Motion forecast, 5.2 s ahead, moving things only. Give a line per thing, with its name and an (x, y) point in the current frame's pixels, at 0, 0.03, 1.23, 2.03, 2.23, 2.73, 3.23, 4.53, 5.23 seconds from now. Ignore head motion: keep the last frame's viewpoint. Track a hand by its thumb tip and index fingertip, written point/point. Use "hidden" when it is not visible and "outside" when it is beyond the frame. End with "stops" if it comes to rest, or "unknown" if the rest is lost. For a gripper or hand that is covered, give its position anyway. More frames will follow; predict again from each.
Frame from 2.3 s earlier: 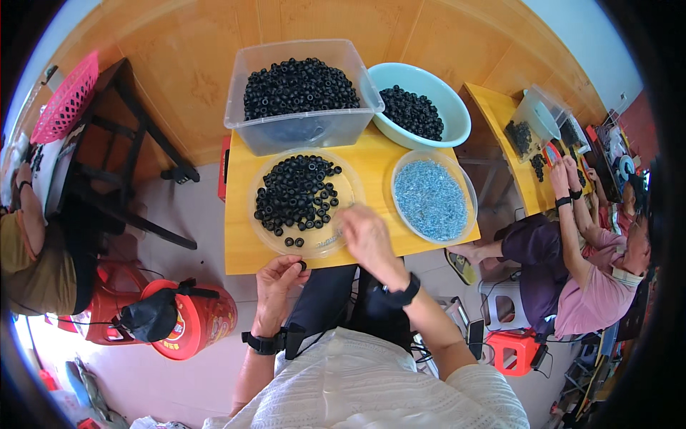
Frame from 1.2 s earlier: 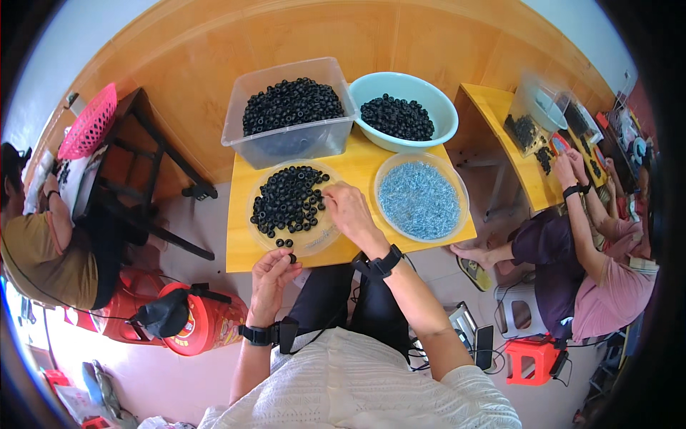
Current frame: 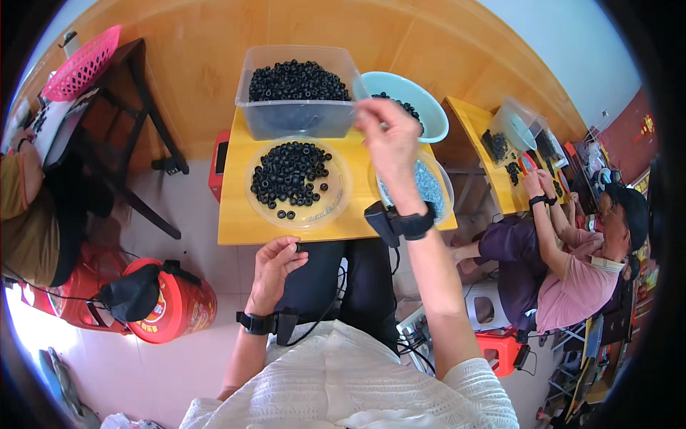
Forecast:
small black toy wheel: (297, 248) (298, 247) (291, 238) (290, 233) (288, 230) (307, 222) (312, 217) (284, 241) (295, 238)
thin metal axle pin: hidden hidden hidden (356, 205) (354, 200) (349, 212) (346, 214) (303, 241) (308, 235)
left hand: (293, 246)/(297, 239) (293, 246)/(296, 240) (285, 237)/(289, 231) (286, 232)/(289, 226) (283, 229)/(287, 222) (304, 218)/(309, 215) (312, 208)/(322, 204) (273, 223)/(292, 225) (290, 234)/(298, 225)
right hand: (362, 122)/(356, 120) (373, 106)/(367, 104) (358, 151)/(357, 148) (361, 208)/(359, 206) (359, 204)/(357, 200) (352, 212)/(352, 207) (352, 205)/(353, 206) (310, 245)/(309, 241) (313, 239)/(309, 231)

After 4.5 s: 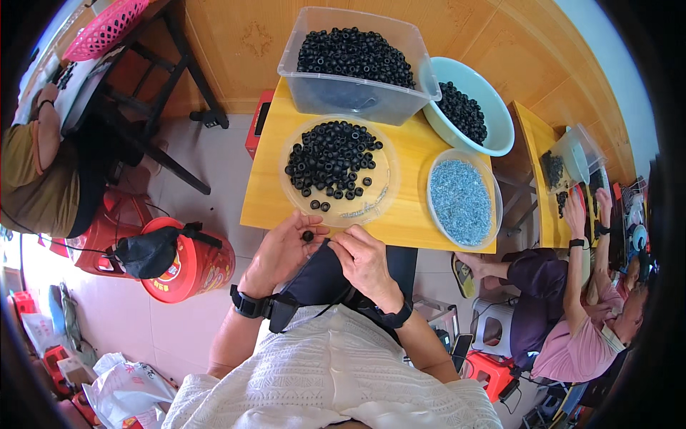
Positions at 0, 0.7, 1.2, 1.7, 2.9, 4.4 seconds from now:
small black toy wheel: (308, 236) (321, 234) (329, 235) (332, 236) (309, 223) (335, 221)
small black toy wheel: (367, 181) (367, 181) (367, 181) (367, 181) (349, 178) (338, 219)
thin metal axle pin: (328, 240) (335, 233) (333, 235) hidden (310, 221) hidden
left hand: (299, 215)/(320, 219) (316, 229)/(327, 221) (323, 231)/(330, 226) (327, 236)/(332, 228) (299, 222)/(306, 214) (332, 223)/(333, 212)
right hand: (335, 245)/(335, 241) (340, 238)/(337, 229) (338, 239)/(336, 234) (340, 235)/(343, 235) (356, 180)/(348, 173) (348, 219)/(341, 211)

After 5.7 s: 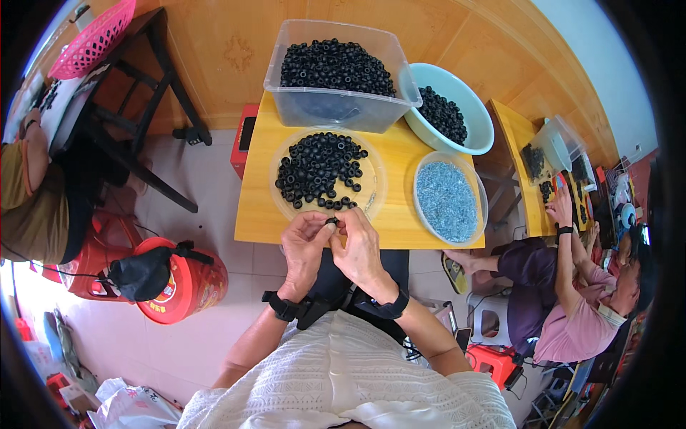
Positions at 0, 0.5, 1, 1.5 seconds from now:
left hand: (330, 226)/(326, 216) (330, 229)/(337, 234) (324, 230)/(335, 235) (305, 224)/(312, 222)
right hand: (338, 230)/(338, 217) (338, 235)/(340, 223) (334, 238)/(337, 234) (426, 153)/(429, 128)

